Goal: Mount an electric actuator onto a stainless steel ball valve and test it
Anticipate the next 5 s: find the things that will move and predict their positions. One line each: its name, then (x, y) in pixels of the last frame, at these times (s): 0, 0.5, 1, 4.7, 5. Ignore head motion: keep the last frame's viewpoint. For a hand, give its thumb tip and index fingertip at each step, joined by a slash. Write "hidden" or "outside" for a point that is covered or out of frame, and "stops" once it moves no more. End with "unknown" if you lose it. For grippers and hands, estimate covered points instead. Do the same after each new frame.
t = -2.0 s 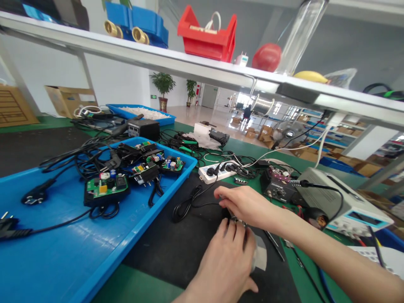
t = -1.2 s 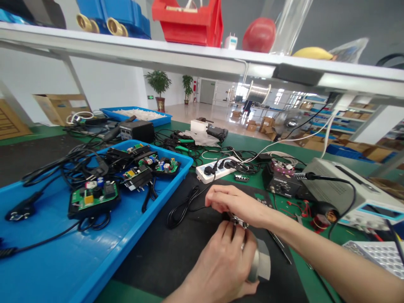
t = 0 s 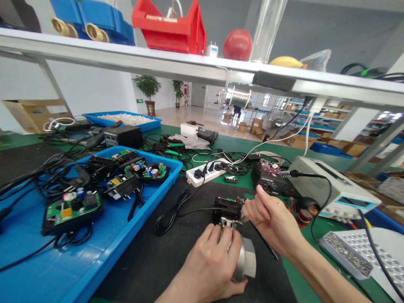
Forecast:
steel ball valve with black actuator: (239, 248) (239, 249) (239, 248) hidden (215, 237)
small steel wrench: (241, 221) (249, 225) (245, 227) (297, 284) (297, 284)
right hand: (260, 186)/(272, 222) (268, 211)/(256, 221) (254, 231)/(258, 236) (263, 217)/(259, 217) (265, 215)/(262, 216)

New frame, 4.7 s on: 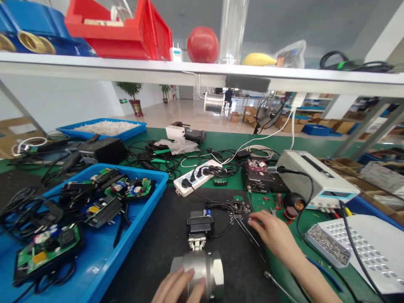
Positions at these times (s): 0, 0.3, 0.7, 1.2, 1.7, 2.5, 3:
steel ball valve with black actuator: hidden (201, 257) (198, 260) (198, 265) (192, 257) (192, 257) (193, 273)
small metal washer: hidden hidden hidden (227, 256) (201, 279) hidden hidden
right hand: (250, 223)/(247, 222) (253, 218)/(251, 219) (255, 219)/(254, 220) (227, 253)/(230, 258) (199, 277)/(202, 284) (202, 254)/(205, 258) (206, 247)/(203, 252)

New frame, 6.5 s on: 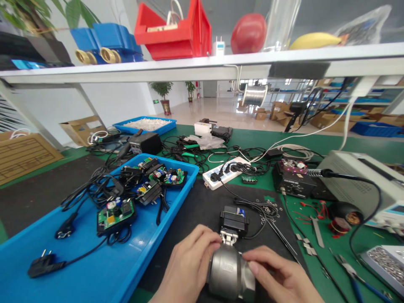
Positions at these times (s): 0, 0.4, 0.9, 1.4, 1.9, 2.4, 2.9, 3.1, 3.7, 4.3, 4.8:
left hand: (214, 244)/(224, 248) (220, 238)/(225, 242) (222, 242)/(219, 234) (226, 242)/(218, 232) (229, 241)/(217, 232) (230, 241)/(217, 231) (232, 240)/(217, 231) (232, 238)/(217, 231) stops
right hand: (246, 259)/(240, 259) (234, 244)/(233, 247) (234, 242)/(236, 247) (233, 242)/(233, 251) (233, 243)/(233, 251) (232, 242)/(231, 250) (233, 241)/(233, 250) stops

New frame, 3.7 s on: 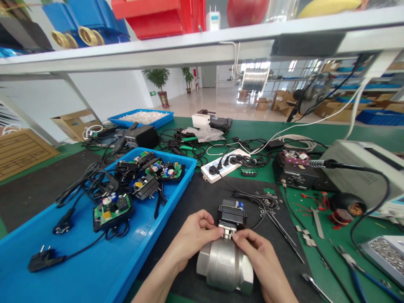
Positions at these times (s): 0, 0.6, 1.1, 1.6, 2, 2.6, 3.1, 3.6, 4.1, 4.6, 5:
left hand: (227, 230)/(214, 226) (229, 233)/(216, 224) (229, 231)/(215, 225) (229, 231)/(215, 225) (228, 230)/(215, 225) (227, 230)/(216, 226) (227, 230)/(217, 227) (226, 228)/(217, 227) (226, 228)/(216, 226) (226, 227)/(217, 225) (219, 219)/(212, 225)

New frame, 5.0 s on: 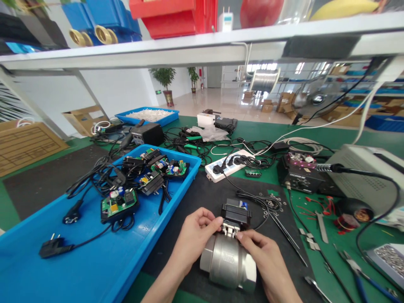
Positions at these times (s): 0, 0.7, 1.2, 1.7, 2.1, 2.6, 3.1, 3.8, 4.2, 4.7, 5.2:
left hand: (223, 217)/(216, 223) (216, 233)/(224, 229) (230, 247)/(236, 237) (232, 248)/(241, 232) (233, 248)/(240, 233) (233, 248)/(241, 233) (234, 249)/(242, 234) (236, 249)/(244, 235) (241, 254)/(248, 238) (239, 254)/(245, 244) (238, 253)/(243, 244)

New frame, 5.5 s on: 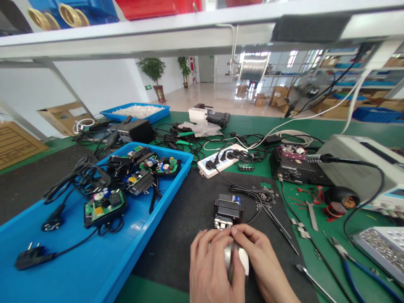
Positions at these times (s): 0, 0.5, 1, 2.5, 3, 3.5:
steel ball valve with black actuator: (223, 247) (224, 247) (223, 246) (224, 239) (224, 259) (227, 264)
small steel wrench: (315, 283) (315, 283) (315, 283) (336, 295) hidden hidden
left hand: (229, 251)/(234, 238) (231, 249)/(237, 237) (234, 249)/(240, 236) (231, 269)/(239, 241) (233, 285)/(246, 261) (242, 297)/(243, 270)
right hand: (231, 229)/(228, 235) (231, 230)/(228, 234) (232, 229)/(228, 234) (318, 285)/(315, 275) unknown

